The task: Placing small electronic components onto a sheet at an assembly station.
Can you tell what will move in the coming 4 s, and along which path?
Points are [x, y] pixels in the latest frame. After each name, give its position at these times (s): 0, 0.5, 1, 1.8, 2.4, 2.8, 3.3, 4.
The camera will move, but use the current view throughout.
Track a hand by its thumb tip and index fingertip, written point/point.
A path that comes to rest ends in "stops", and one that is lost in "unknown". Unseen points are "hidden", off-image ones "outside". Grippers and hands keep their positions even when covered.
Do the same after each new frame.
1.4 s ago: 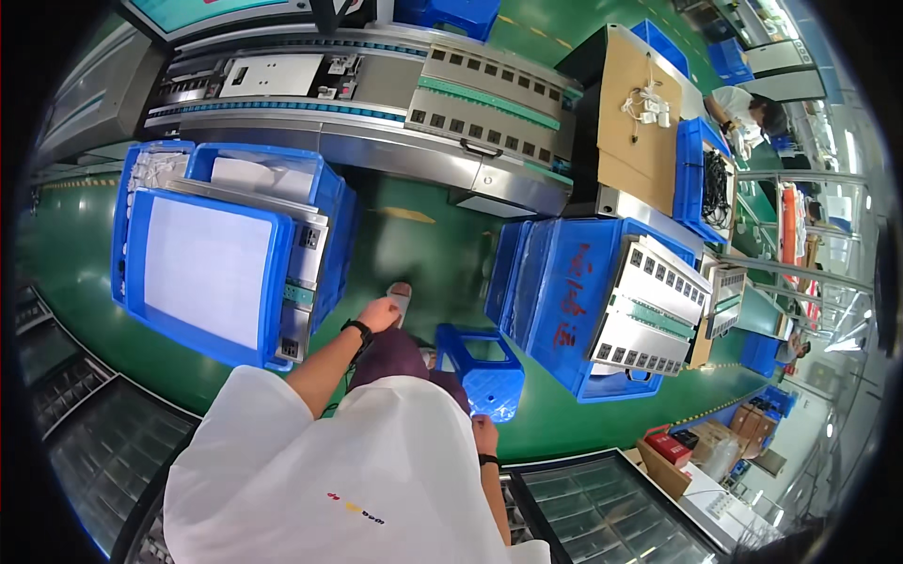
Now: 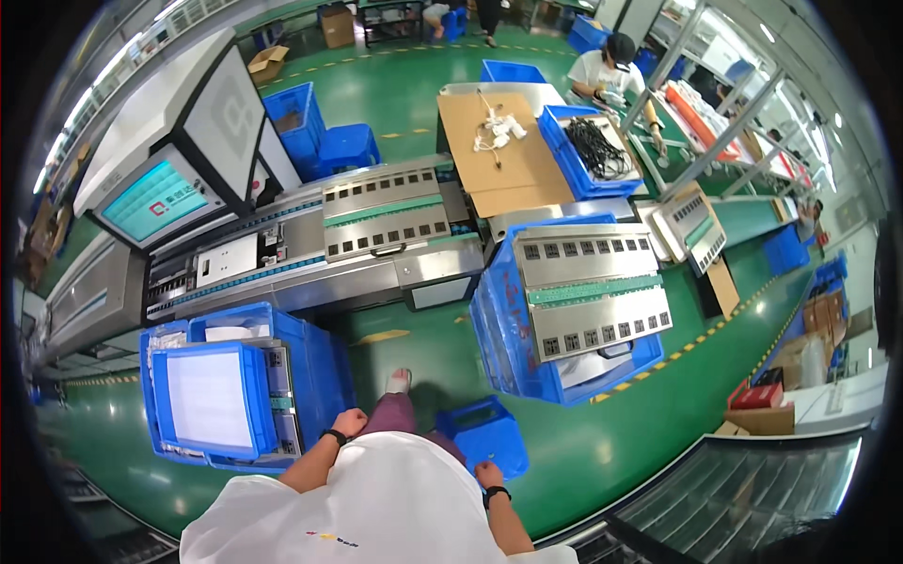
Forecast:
left hand: [366, 420]/[366, 419] [378, 363]/[379, 366] [348, 358]/[348, 362] [340, 341]/[342, 343] [328, 363]/[329, 363] [343, 357]/[344, 359] [344, 332]/[346, 336] [82, 173]/[84, 122]
right hand: [476, 465]/[477, 466] [462, 466]/[466, 469] [447, 428]/[451, 430] [431, 287]/[431, 281] [707, 65]/[666, 103] [246, 54]/[256, 66] [129, 80]/[144, 82] [206, 50]/[210, 48]

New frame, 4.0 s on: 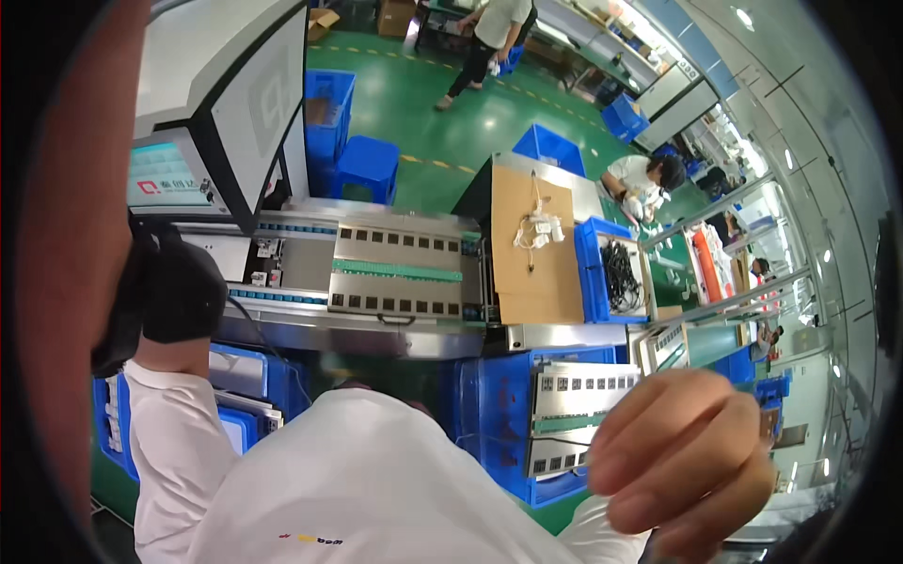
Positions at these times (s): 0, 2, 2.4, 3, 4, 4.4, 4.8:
right hand: [650, 556]/[647, 537] [463, 351]/[462, 346] [473, 427]/[476, 427] [453, 367]/[455, 366] [459, 347]/[461, 348] [443, 334]/[443, 336] [470, 365]/[470, 368]

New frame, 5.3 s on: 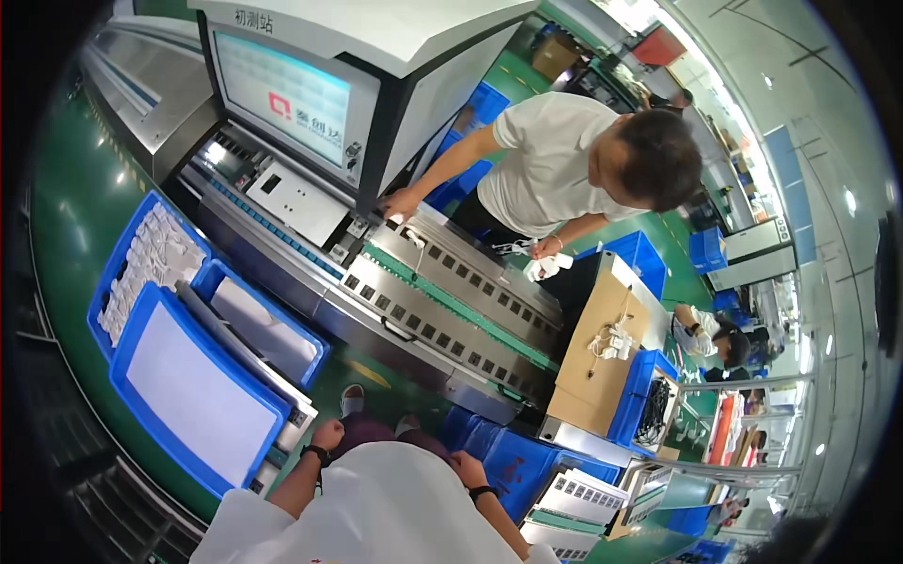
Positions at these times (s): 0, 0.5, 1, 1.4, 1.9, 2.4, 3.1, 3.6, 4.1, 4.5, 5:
white charger with cable: hidden hidden hidden hidden hidden hidden [590, 361] [583, 381] [536, 431] [502, 432] [472, 376]
left hand: [341, 429]/[340, 426] [339, 431]/[339, 430] [338, 427]/[338, 425] [354, 424]/[353, 421] [313, 327]/[290, 328] [306, 329]/[285, 336] [296, 335]/[277, 334] [303, 338]/[284, 340] [311, 336]/[293, 340] stops
right hand: [449, 460]/[453, 457] [440, 483]/[443, 482] [439, 479]/[442, 477] [446, 473]/[448, 470] [466, 454]/[466, 451] [566, 412]/[567, 409] [576, 368]/[583, 351] [568, 389]/[576, 381] [539, 415]/[536, 416] [498, 440]/[501, 437] [473, 376]/[479, 377]

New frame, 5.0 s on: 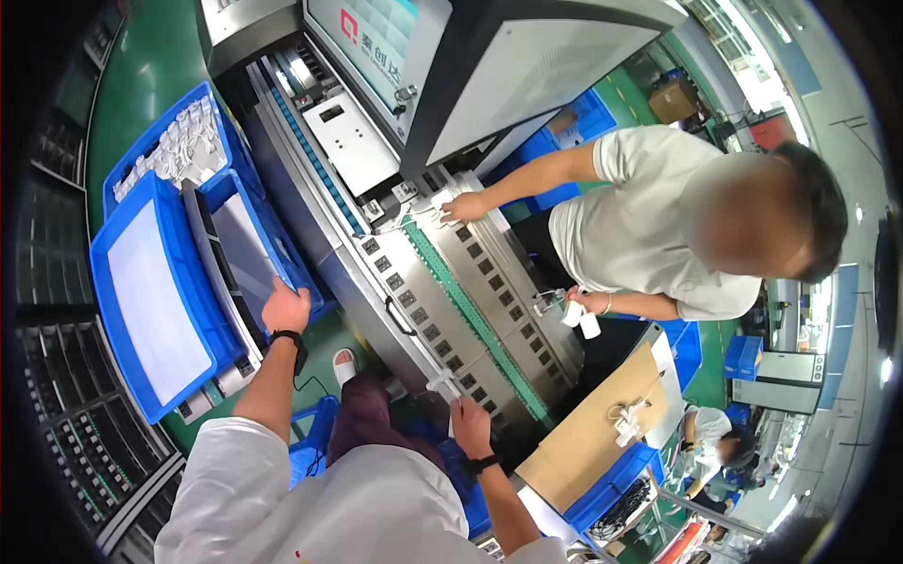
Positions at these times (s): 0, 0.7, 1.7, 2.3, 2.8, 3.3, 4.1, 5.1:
white charger with cable: [453, 403] [464, 363] stops
left hand: [300, 290]/[281, 285] [294, 291]/[277, 291] [294, 291]/[278, 291] [292, 291]/[276, 292] [294, 292]/[279, 293] [292, 290]/[277, 291] [294, 285]/[279, 282] [292, 279]/[270, 263]
right hand: [453, 404]/[459, 408] [478, 348]/[475, 351] [480, 345]/[484, 346] [419, 341]/[421, 337] [487, 333]/[489, 337] [480, 329]/[485, 332] [494, 438]/[505, 428] [591, 438]/[605, 434]

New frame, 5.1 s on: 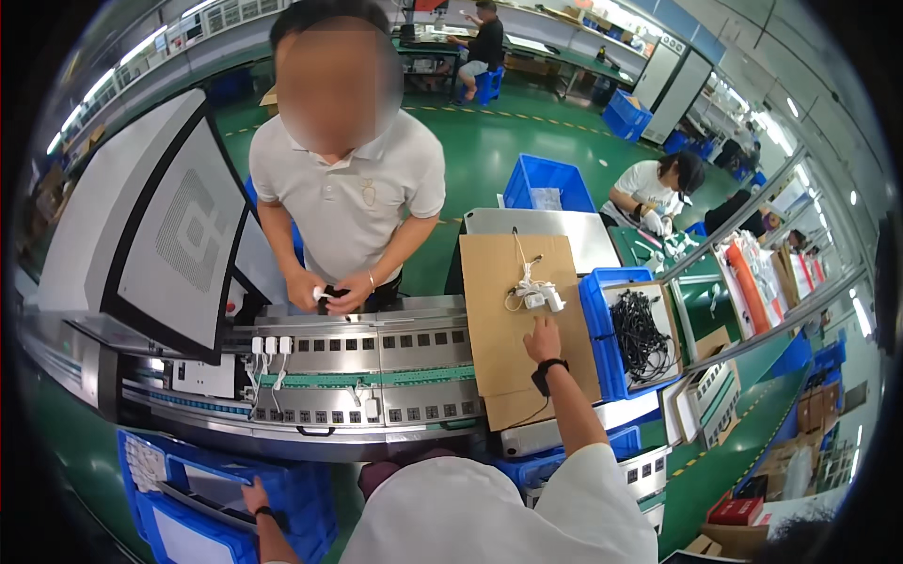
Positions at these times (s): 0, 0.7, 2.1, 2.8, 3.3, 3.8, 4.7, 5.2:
white charger with cable: hidden [542, 316] [549, 404] [546, 391] [442, 430] [377, 407] stops
left hand: [258, 478]/[242, 483] [263, 492]/[244, 491] [268, 491]/[245, 491] [252, 479]/[246, 491] [251, 474]/[256, 486] [254, 476]/[263, 492] stops
right hand: [529, 336]/[536, 319] [536, 325]/[540, 320] [549, 377]/[553, 376] [534, 393]/[543, 386] [430, 448]/[416, 420] [376, 422]/[361, 405] [375, 418]/[367, 396] [324, 419]/[321, 416]

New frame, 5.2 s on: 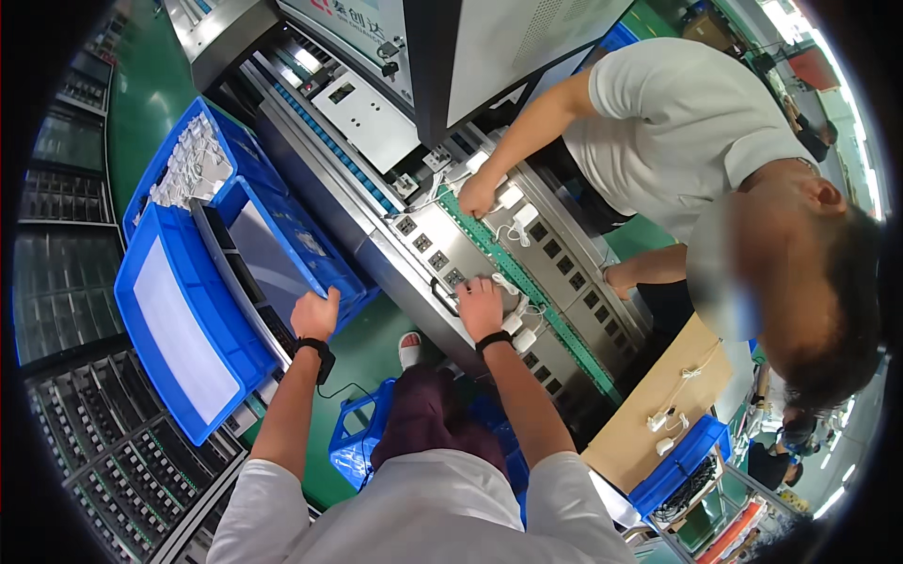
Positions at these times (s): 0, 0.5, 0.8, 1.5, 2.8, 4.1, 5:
white charger with cable: [657, 420] [657, 420] [657, 420] [657, 420] [643, 418] [581, 413] [448, 342]
left hand: [332, 288]/[319, 304] [332, 288]/[319, 305] [332, 289]/[320, 305] [333, 290]/[320, 305] [321, 273]/[308, 284] [332, 283]/[320, 296] [332, 289]/[322, 304]
right hand: [468, 294]/[469, 290] [517, 283]/[525, 282] [528, 295]/[538, 294] [532, 287]/[536, 288] [628, 418]/[642, 416] [572, 420]/[592, 401] [448, 358]/[452, 329]

